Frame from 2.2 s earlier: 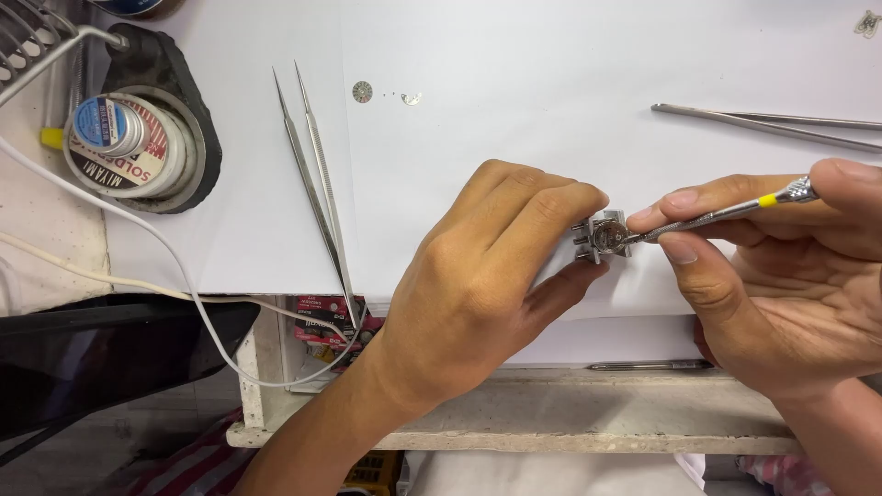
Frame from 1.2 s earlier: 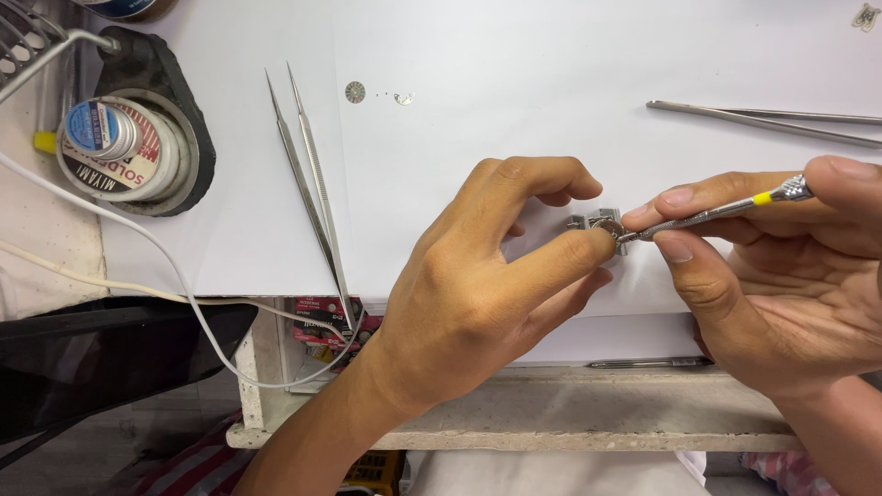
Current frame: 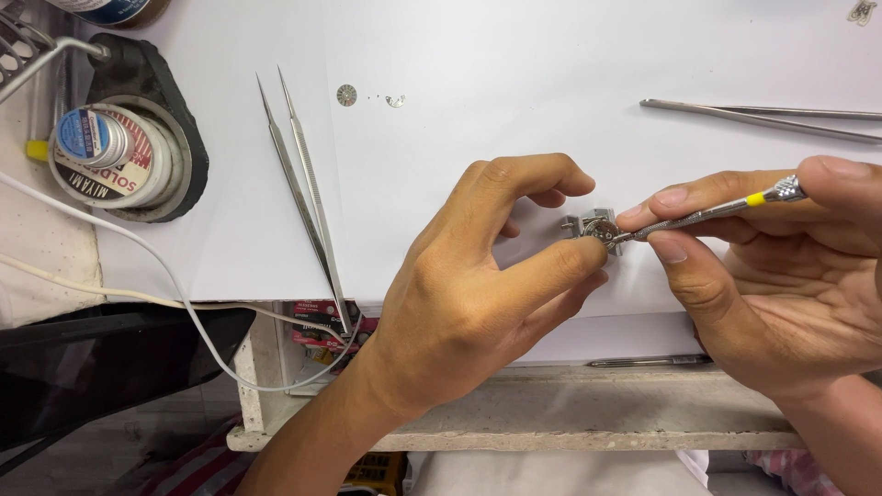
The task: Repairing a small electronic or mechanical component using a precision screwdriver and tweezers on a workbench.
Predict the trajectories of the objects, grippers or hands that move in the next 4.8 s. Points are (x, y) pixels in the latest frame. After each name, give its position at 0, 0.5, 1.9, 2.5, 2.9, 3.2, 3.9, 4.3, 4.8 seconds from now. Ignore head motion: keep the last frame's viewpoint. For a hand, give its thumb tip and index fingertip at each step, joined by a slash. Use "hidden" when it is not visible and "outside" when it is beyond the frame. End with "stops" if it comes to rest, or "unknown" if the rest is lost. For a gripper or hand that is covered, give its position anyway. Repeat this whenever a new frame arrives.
precision screwdriver with yellow band: (708, 214) (711, 211) (726, 194) (724, 192) (714, 189) (709, 196) (712, 198) (720, 196) (720, 204)
left hand: (599, 241)/(579, 255) (605, 247)/(595, 241) (602, 243)/(576, 257) (600, 242)/(583, 257) (605, 240)/(595, 249) (619, 237)/(607, 198) (607, 236)/(598, 198) (607, 236)/(600, 198) (600, 235)/(594, 197)
right hand: (662, 238)/(806, 172) (662, 239)/(806, 164) (676, 218)/(818, 131) (671, 224)/(821, 131) (657, 226)/(804, 129) (652, 231)/(800, 137) (657, 235)/(789, 141) (667, 234)/(806, 134) (666, 220)/(673, 206)

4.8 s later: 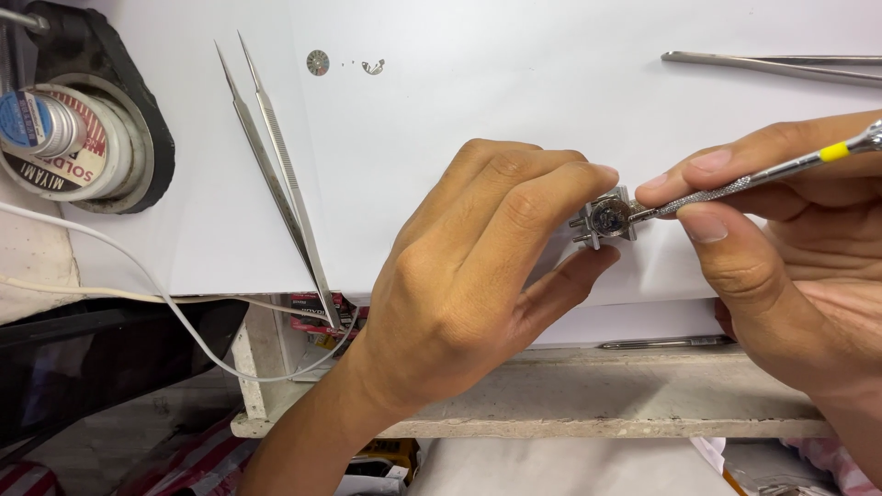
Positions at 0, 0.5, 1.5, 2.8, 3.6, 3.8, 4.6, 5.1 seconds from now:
left hand: (609, 221)/(602, 178) (610, 217)/(600, 178) (610, 222)/(601, 190) (595, 208)/(597, 211) (602, 213)/(590, 206) (602, 213)/(596, 201) stops

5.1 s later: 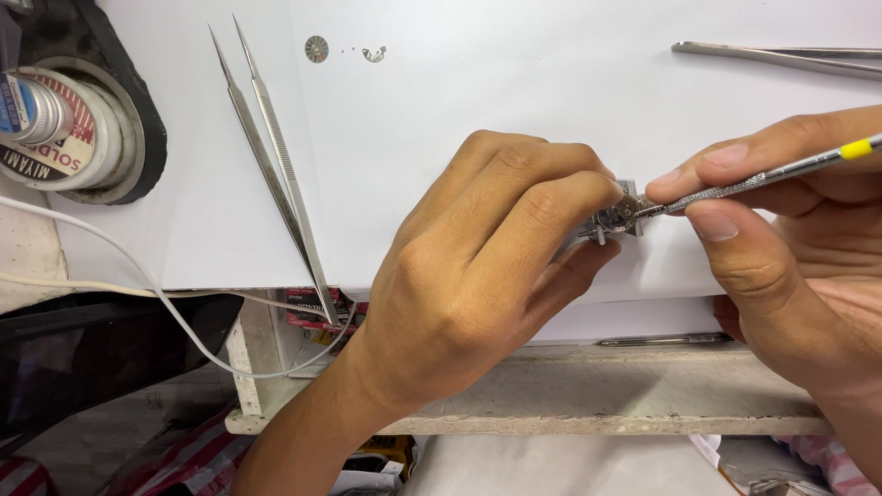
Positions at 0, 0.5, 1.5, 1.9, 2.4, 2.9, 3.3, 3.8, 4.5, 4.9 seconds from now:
precision screwdriver with yellow band: (768, 176) (768, 177) (766, 186) (766, 200) (760, 222) (738, 239) (774, 216) (763, 224) (753, 239) (735, 256)
left hand: (607, 204)/(601, 190) (594, 194)/(602, 209) (573, 193)/(603, 219) (571, 191)/(602, 217) (570, 189)/(598, 225) (595, 195)/(597, 226) (596, 195)/(596, 216) (586, 192)/(600, 213) (582, 192)/(599, 213) (576, 189)/(594, 227)
right hand: (704, 200)/(715, 170) (703, 200)/(714, 174) (696, 203)/(714, 178) (690, 208)/(713, 189) (676, 220)/(713, 207) (682, 247)/(879, 250) (709, 213)/(722, 206) (695, 213)/(701, 210) (688, 225)/(698, 222) (680, 239)/(852, 285)

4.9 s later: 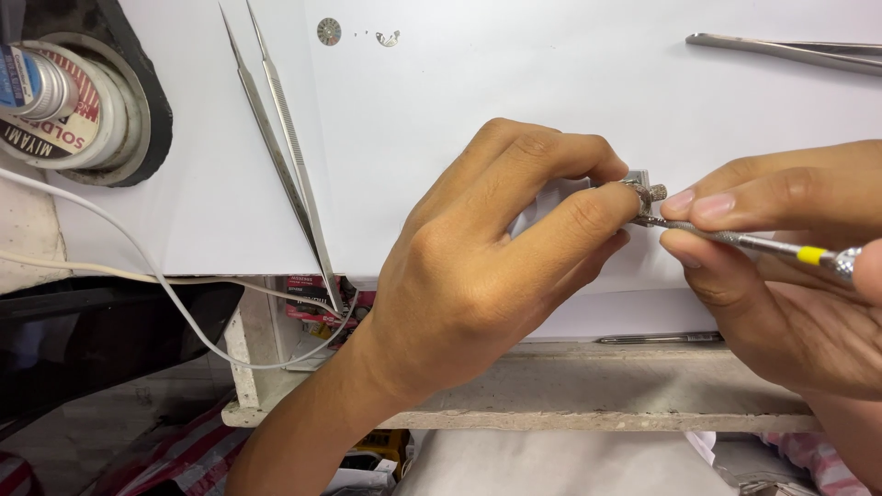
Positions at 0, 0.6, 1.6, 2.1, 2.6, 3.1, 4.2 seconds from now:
precision screwdriver with yellow band: (754, 242) (750, 244) (749, 244) (750, 241) (779, 203) (772, 210) (753, 233)
left hand: (595, 174)/(615, 210) (587, 171)/(619, 202) (595, 179)/(616, 198) (587, 179)/(616, 198) (589, 181)/(610, 195) (605, 180)/(616, 198) (621, 199)/(624, 192)
right hand: (692, 230)/outside (685, 228)/(867, 275) (693, 222)/(830, 259) (689, 217)/(692, 225) (725, 202)/(735, 190) (699, 204)/(707, 209) (690, 222)/(856, 256)

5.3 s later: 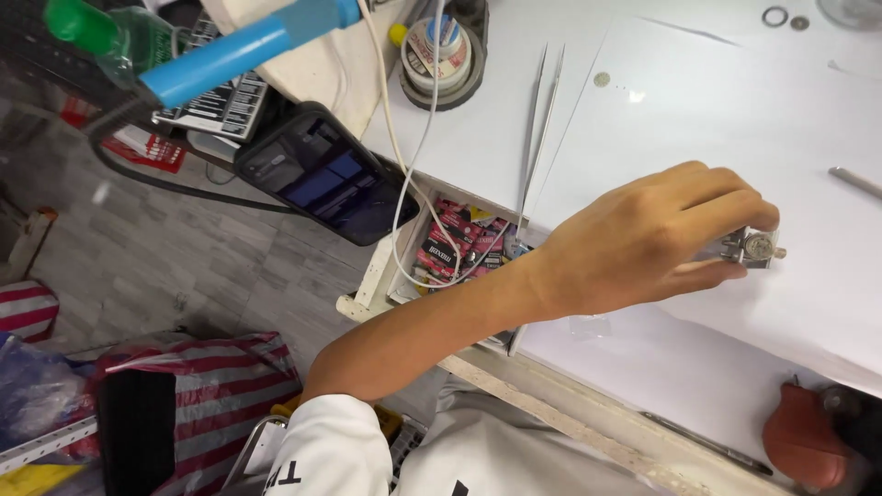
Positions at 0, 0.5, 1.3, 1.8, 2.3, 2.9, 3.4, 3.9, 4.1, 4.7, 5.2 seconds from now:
metal holder with watch movement: (751, 248) (681, 238) (670, 241) (667, 235) (664, 235) (662, 237) (667, 231) (667, 231) (667, 231) (667, 231) (682, 231)
steel tweezers: (865, 185) (865, 185) (710, 200) (656, 166) (667, 162) (662, 160) (644, 173) (649, 166) (641, 168) (674, 192) (735, 336)
small crescent-shaped metal plate: (637, 96) (637, 96) (637, 96) (637, 96) (637, 96) (637, 96) (637, 96) (637, 96) (525, 120) (597, 134) (678, 229)
left hand: (726, 267)/(753, 229) (680, 258)/(685, 223) (663, 258)/(669, 219) (657, 255)/(661, 217) (657, 253)/(659, 216) (663, 244)/(634, 243) (645, 217)/(615, 221) (478, 154)/(511, 102) (479, 154)/(512, 101) (524, 162)/(566, 113) (659, 257)/(683, 181)

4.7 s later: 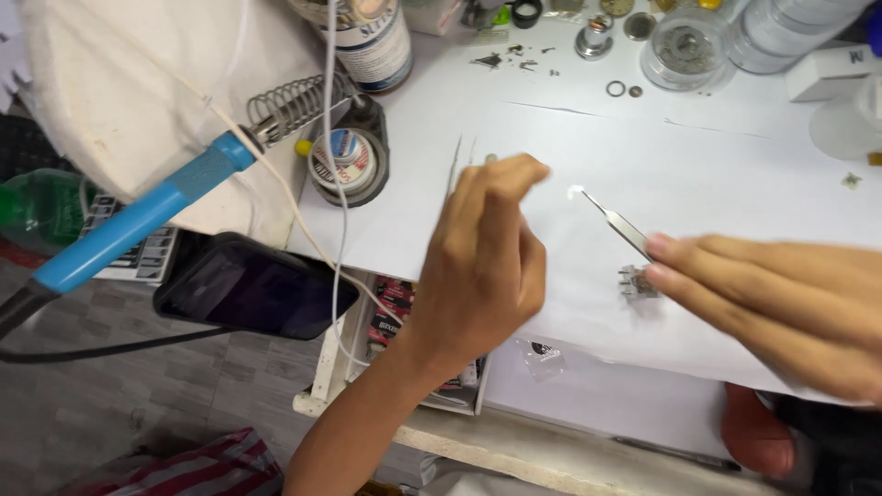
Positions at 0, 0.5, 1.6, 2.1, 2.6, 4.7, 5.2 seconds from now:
metal holder with watch movement: (639, 282) (655, 280) (646, 272) (647, 272) (642, 271) (645, 274) (628, 268)
steel tweezers: (645, 245) (717, 376) (693, 364) (705, 362) (722, 352) (783, 362) (767, 314)
small crescent-shaped metal plate: (575, 190) (667, 273) (652, 270) (661, 267) (656, 266) hidden (642, 245)
left hand: (508, 217)/(544, 179) (637, 302)/(654, 235) (645, 303)/(639, 230) (636, 293)/(644, 232) (617, 282)/(638, 218) (631, 293)/(640, 221) (604, 281)/(637, 228)
right hand: (735, 409)/(654, 274) (768, 443)/(714, 392) (740, 436)/(692, 381) (746, 437)/(704, 382) (744, 416)/(718, 366) (804, 402)/(777, 382) (823, 377)/(804, 330)

